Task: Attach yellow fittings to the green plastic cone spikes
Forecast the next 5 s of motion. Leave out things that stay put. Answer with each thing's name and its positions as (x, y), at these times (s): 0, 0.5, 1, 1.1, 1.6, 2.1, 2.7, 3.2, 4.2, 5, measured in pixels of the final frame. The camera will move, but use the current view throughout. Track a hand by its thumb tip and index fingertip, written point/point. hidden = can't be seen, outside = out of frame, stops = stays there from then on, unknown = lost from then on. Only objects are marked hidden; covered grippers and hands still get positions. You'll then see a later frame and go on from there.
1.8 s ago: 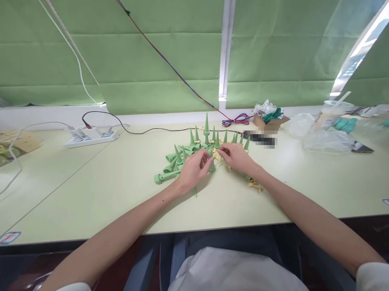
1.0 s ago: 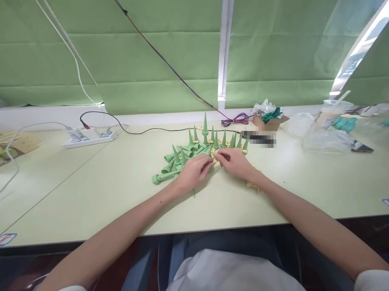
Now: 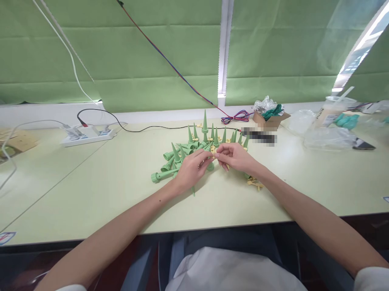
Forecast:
green plastic cone spike: (210, 166) (210, 166) (210, 160) (210, 160) (207, 156) (208, 158) (207, 158) (208, 157) (208, 155) (211, 156)
left hand: (211, 159)/(214, 159) (208, 157)/(207, 151) (211, 162)/(208, 166) (211, 162)/(208, 166) (209, 153)/(206, 157) (210, 153)/(207, 157) (210, 154)/(207, 157) (212, 155)/(208, 157) (212, 160)/(213, 156) (214, 150)/(209, 165)
right hand: (212, 156)/(217, 158) (216, 148)/(221, 154) (214, 153)/(216, 158) (214, 153)/(216, 158) (214, 152)/(215, 157) (214, 154)/(215, 158) (213, 153)/(215, 158) (213, 153)/(215, 159) (213, 151)/(221, 163) (216, 146)/(221, 158)

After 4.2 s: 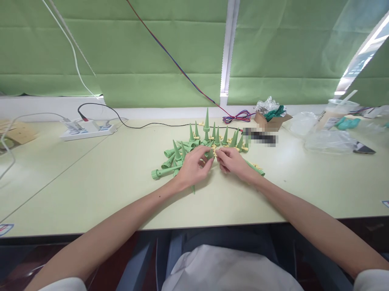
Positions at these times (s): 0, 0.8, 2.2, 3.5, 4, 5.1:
left hand: (213, 159)/(214, 154) (215, 149)/(210, 163) (211, 149)/(209, 158) (216, 159)/(216, 153) (214, 150)/(210, 159) (219, 158)/(210, 155)
right hand: (214, 149)/(222, 162) (218, 145)/(222, 157) stops

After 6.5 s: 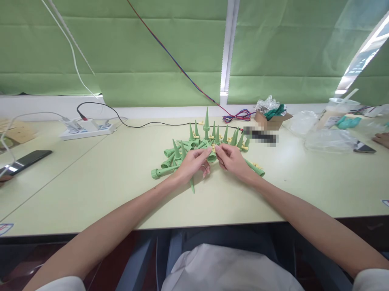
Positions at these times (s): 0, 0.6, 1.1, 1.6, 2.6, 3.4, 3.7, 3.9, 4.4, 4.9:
green plastic cone spike: (211, 155) (211, 151) (212, 151) (215, 149) (213, 151) (211, 152) (212, 154) (212, 150) (214, 150) (215, 148)
left hand: (216, 148)/(213, 159) (218, 157)/(211, 157) (215, 157)/(214, 151) (214, 147)/(210, 158) (217, 158)/(212, 151) (212, 143)/(212, 160) (216, 149)/(213, 160) (219, 155)/(211, 161) (216, 158)/(213, 153) (211, 145)/(208, 165)
right hand: (214, 146)/(222, 159) (215, 146)/(225, 160) (216, 144)/(223, 160) (221, 141)/(225, 154) (217, 144)/(224, 159) (218, 144)/(223, 158) (217, 145)/(223, 158) (217, 144)/(224, 158) (217, 144)/(225, 159) (222, 140)/(224, 155)

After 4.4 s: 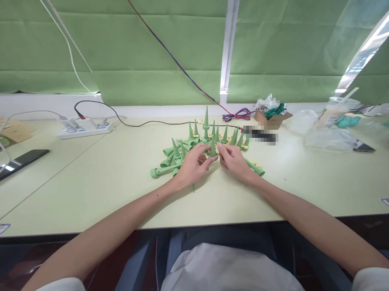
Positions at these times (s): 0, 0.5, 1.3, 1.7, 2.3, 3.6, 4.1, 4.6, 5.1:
green plastic cone spike: (213, 150) (214, 147) (215, 156) (213, 151) (214, 149) (212, 152) (214, 148) (214, 152) (216, 157)
left hand: (216, 157)/(213, 152) (211, 144)/(208, 164) (219, 155)/(210, 161) (218, 158)/(211, 152) (212, 145)/(209, 158) (217, 157)/(211, 153) (213, 150)/(209, 153) (216, 147)/(213, 159) (220, 158)/(211, 155)

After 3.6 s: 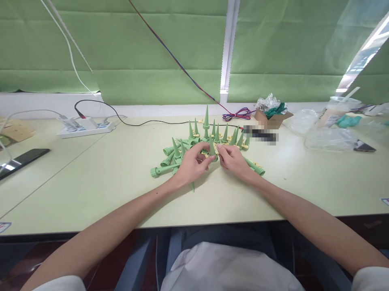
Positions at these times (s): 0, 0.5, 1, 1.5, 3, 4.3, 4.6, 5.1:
left hand: (217, 156)/(211, 153) (213, 149)/(209, 152) (216, 147)/(213, 159) (220, 157)/(211, 154) (219, 153)/(213, 157) (215, 147)/(214, 160) (220, 153)/(213, 161) (220, 159)/(212, 153)

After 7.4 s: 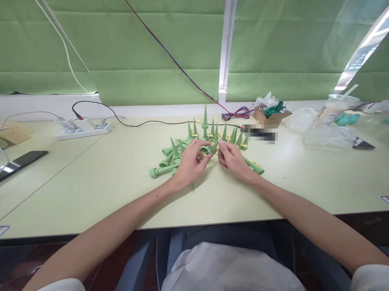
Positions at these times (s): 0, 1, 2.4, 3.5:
left hand: (212, 154)/(211, 148) (217, 153)/(209, 159) (212, 143)/(212, 158) (214, 156)/(211, 154)

